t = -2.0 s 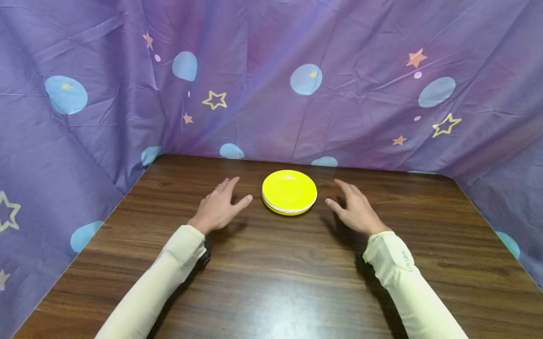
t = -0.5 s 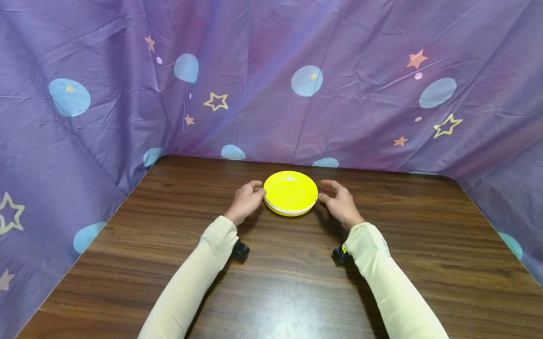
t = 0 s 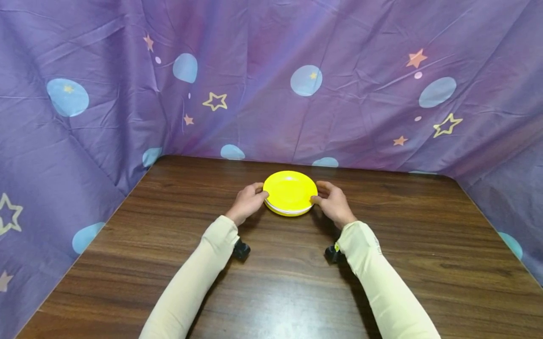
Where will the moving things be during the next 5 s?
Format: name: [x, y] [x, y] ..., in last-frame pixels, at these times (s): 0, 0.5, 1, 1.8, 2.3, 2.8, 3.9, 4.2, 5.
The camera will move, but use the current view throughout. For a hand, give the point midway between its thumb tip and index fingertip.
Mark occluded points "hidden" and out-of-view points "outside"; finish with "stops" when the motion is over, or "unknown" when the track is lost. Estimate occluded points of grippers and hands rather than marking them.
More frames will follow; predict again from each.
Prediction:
yellow plate: [290, 190] [289, 190] [289, 190] [287, 191] [286, 191] [283, 192] [270, 187] [267, 183] [242, 179]
left hand: [274, 187] [274, 186] [274, 186] [275, 191] [275, 191] [274, 191] [261, 185] [257, 184] [234, 183]

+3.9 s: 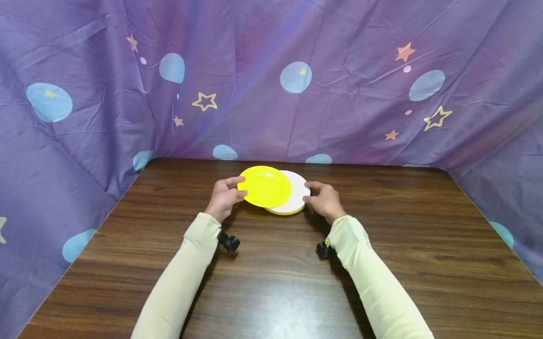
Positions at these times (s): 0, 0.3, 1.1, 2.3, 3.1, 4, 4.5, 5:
yellow plate: [264, 186] [260, 182] [235, 179] [204, 181] [191, 182] stops
left hand: [255, 185] [251, 183] [227, 183] [198, 185] [185, 187] [179, 187] [174, 188] [170, 184]

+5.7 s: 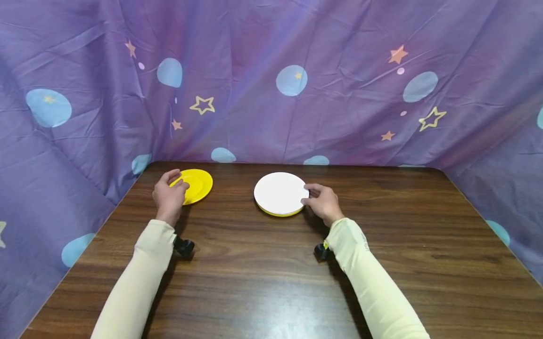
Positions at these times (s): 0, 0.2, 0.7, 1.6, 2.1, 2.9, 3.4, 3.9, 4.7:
white plate: [281, 192] [281, 192] [281, 192] [281, 192] [281, 192] [285, 192] [286, 191] [290, 191] [300, 189]
left hand: [194, 177] [208, 180] [239, 185] [262, 191] [265, 193] stops
right hand: [310, 193] [310, 193] [310, 193] [310, 193] [310, 193] [311, 191] [312, 191] [316, 189] [326, 185]

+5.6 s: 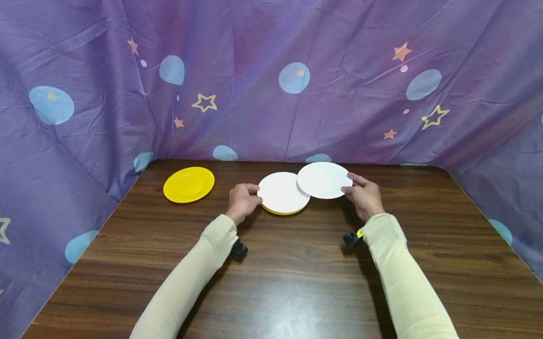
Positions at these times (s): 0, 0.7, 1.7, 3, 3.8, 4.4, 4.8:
white plate: [325, 180] [339, 181] stops
right hand: [350, 180] [363, 184] [364, 186] [363, 178] [338, 177] [324, 185] [317, 188]

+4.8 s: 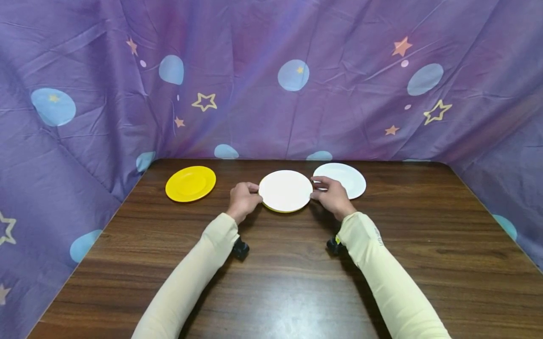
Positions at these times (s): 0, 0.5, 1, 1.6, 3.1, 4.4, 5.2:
white plate: [285, 190] [287, 191] [288, 191] [291, 190] [316, 185] [366, 181] [387, 188]
right hand: [318, 186] [316, 188] [316, 188] [317, 189] [342, 184] [389, 185] [410, 194]

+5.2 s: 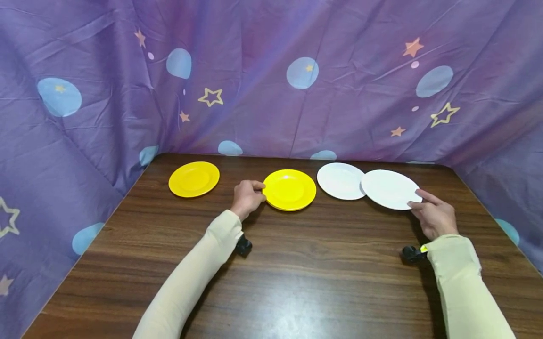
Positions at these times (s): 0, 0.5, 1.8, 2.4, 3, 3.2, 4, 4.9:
right hand: [414, 195] [423, 197] [427, 193] [431, 185] [421, 180] [413, 178] [363, 179] [324, 187]

